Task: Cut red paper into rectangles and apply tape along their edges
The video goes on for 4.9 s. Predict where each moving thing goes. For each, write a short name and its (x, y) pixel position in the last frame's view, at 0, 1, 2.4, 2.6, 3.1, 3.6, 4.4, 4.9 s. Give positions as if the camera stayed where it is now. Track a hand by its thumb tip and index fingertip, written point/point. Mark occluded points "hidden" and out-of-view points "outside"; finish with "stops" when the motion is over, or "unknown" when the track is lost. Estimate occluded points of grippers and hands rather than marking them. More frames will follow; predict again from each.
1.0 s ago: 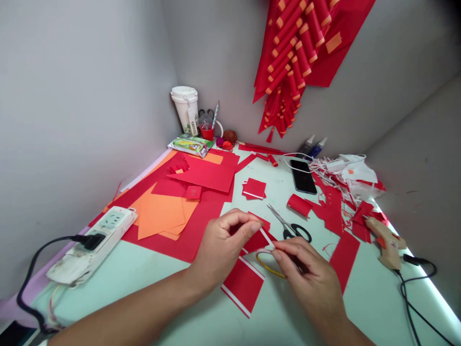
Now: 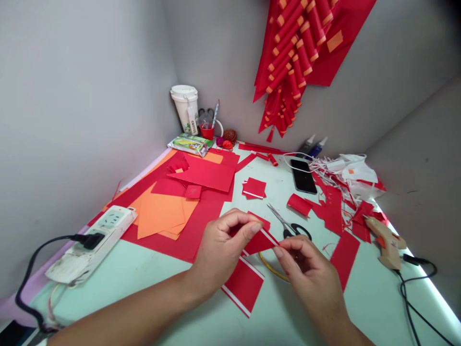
black-handled scissors: (289, 227) (289, 227) (287, 227) (287, 229) (278, 241) (261, 248) stops
thin white tape roll with yellow core: (275, 265) (287, 263) (269, 223) (265, 217) (249, 196) (255, 203) (261, 207) (262, 207)
red paper rectangle with taped edges: (258, 240) (258, 262) (243, 239) (242, 236) (236, 225) (241, 233) (244, 236) (244, 236)
left hand: (260, 224)/(261, 229) (272, 256)/(271, 257) (253, 218)/(253, 220) (253, 216)/(252, 215) (240, 202)/(240, 201) (247, 208)/(243, 209) (251, 213)/(247, 214) (252, 213)/(247, 215)
right hand: (277, 249)/(278, 252) (279, 260)/(282, 269) (293, 235)/(289, 224) (297, 239)/(290, 225) (285, 251)/(275, 230) (269, 264)/(257, 242) stops

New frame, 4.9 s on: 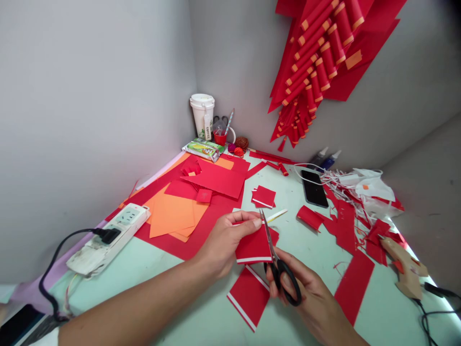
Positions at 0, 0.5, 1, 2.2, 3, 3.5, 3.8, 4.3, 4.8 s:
black-handled scissors: (275, 259) (276, 261) (278, 262) (303, 233) stops
thin white tape roll with yellow core: (276, 216) (276, 218) (279, 218) (290, 266) (289, 231) (286, 237) (288, 236) (287, 236) (281, 238)
red paper rectangle with taped edges: (254, 244) (253, 245) (254, 245) (255, 263) (244, 276) stops
left hand: (266, 221)/(260, 223) (266, 222)/(260, 224) (266, 222)/(263, 220) (279, 246)/(270, 248) unknown
right hand: (281, 272)/(269, 249) (284, 273)/(268, 250) (289, 276)/(271, 250) (299, 254)/(286, 243) (303, 235)/(291, 233) (299, 243)/(288, 237) (303, 241)/(291, 235) (298, 245)/(288, 239) (288, 251)/(281, 240)

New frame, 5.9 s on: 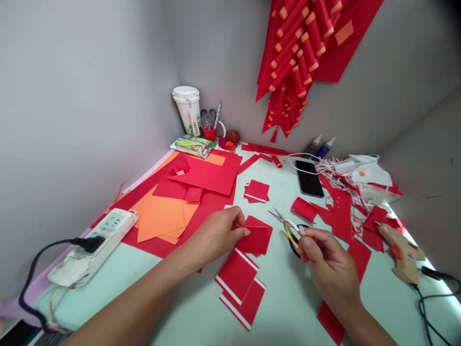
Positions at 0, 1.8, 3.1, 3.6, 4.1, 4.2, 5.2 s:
thin white tape roll with yellow core: (292, 236) hidden (282, 266) (282, 268) (280, 270) (281, 275) (283, 276)
red paper rectangle: (256, 235) (259, 237) (267, 244) (268, 244) (262, 243) stops
left hand: (248, 231)/(242, 231) (259, 214)/(260, 209) (279, 239)/(281, 237) (278, 238)/(279, 240) (275, 236)/(276, 239) (272, 234)/(274, 238) (264, 220)/(260, 225)

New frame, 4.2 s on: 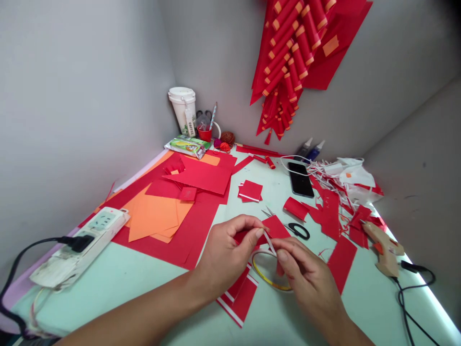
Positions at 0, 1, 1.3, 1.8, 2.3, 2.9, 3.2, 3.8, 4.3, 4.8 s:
black-handled scissors: (288, 228) (288, 228) (288, 228) (288, 228) (288, 228) (288, 228) (288, 228) (288, 240) (290, 241) (299, 212)
thin white tape roll with yellow core: (272, 270) (274, 271) (275, 270) (280, 257) (286, 262) (287, 260) (283, 258) (273, 231) (268, 223) (266, 222)
red paper rectangle: (254, 240) (253, 240) (253, 240) (257, 246) (256, 271) (255, 266) (254, 269) (245, 242) (240, 239) (238, 238)
left hand: (263, 230)/(265, 234) (256, 217)/(253, 222) (254, 217)/(251, 222) (261, 220)/(256, 215) (274, 260)/(271, 260) (270, 257)/(269, 259) (272, 258)/(269, 258) (260, 222)/(259, 219) (254, 217)/(254, 215) (251, 212)/(253, 213)
right hand: (280, 251)/(269, 245) (274, 250)/(272, 258) (275, 251)/(272, 257) (281, 253)/(280, 261) (278, 259)/(278, 270) (281, 256)/(277, 262) (284, 250)/(280, 247) (299, 237)/(291, 224) (303, 241)/(294, 226) (319, 226)/(313, 206)

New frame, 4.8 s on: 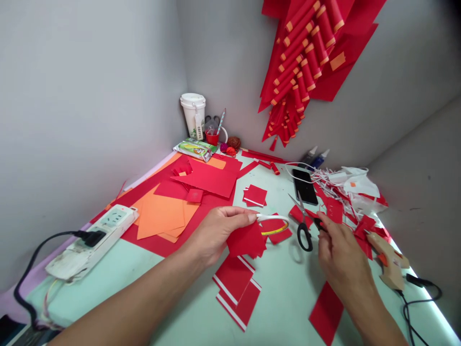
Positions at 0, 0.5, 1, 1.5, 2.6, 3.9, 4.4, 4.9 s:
black-handled scissors: (305, 217) (305, 215) (284, 254) (267, 254) (270, 253) (281, 250) (297, 239) (297, 239)
thin white tape roll with yellow core: (272, 225) (269, 219) (264, 216) (263, 214) (271, 224) (252, 201) (275, 234) (282, 247)
red paper rectangle: (245, 239) (242, 236) (240, 232) (239, 230) (247, 240) (233, 218) (250, 243) (260, 251)
left hand: (259, 215)/(260, 216) (255, 212)/(256, 212) (253, 208)/(255, 212) (249, 207)/(249, 208) (259, 218)/(256, 221) (238, 195)/(237, 197) (260, 219)/(258, 222) (275, 237)/(268, 237)
right hand: (323, 233)/(318, 213) (319, 231)/(301, 215) (299, 256)/(272, 241) (282, 272)/(264, 246) (274, 264)/(265, 241) (291, 262)/(276, 244) (292, 247)/(287, 222) (288, 249)/(277, 241)

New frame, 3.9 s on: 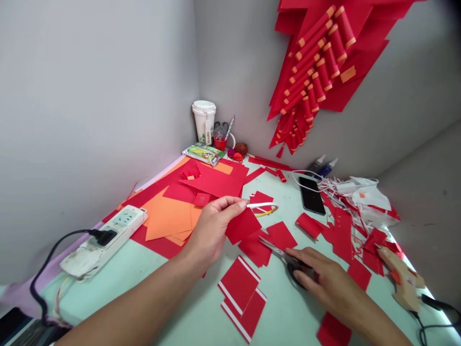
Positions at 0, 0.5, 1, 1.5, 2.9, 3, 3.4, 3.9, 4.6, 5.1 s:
black-handled scissors: (290, 259) (309, 250) stops
thin white tape roll with yellow core: (262, 209) (284, 243) (290, 256) (297, 251) (290, 271) (290, 271) (291, 271) (291, 272) (291, 280) (288, 265)
red paper rectangle: (242, 225) (258, 251) (269, 260) (274, 233) (271, 260) (271, 260) (272, 260) (272, 260) (266, 255) (268, 248)
left hand: (248, 201)/(246, 203) (269, 227)/(266, 230) (285, 247)/(277, 245) (269, 225)/(255, 225) (284, 256)/(297, 252) (284, 257)/(298, 252) (285, 257)/(297, 253) (285, 258)/(299, 255) (276, 247)/(288, 247) (269, 232)/(275, 235)
right hand: (298, 272)/(283, 253) (301, 257)/(296, 232) (297, 259)/(285, 250) (303, 253)/(301, 243) (289, 262)/(284, 263) (289, 261)/(284, 262) (288, 260)/(284, 262) (288, 260)/(283, 262) (289, 261)/(278, 254) (288, 260)/(282, 248)

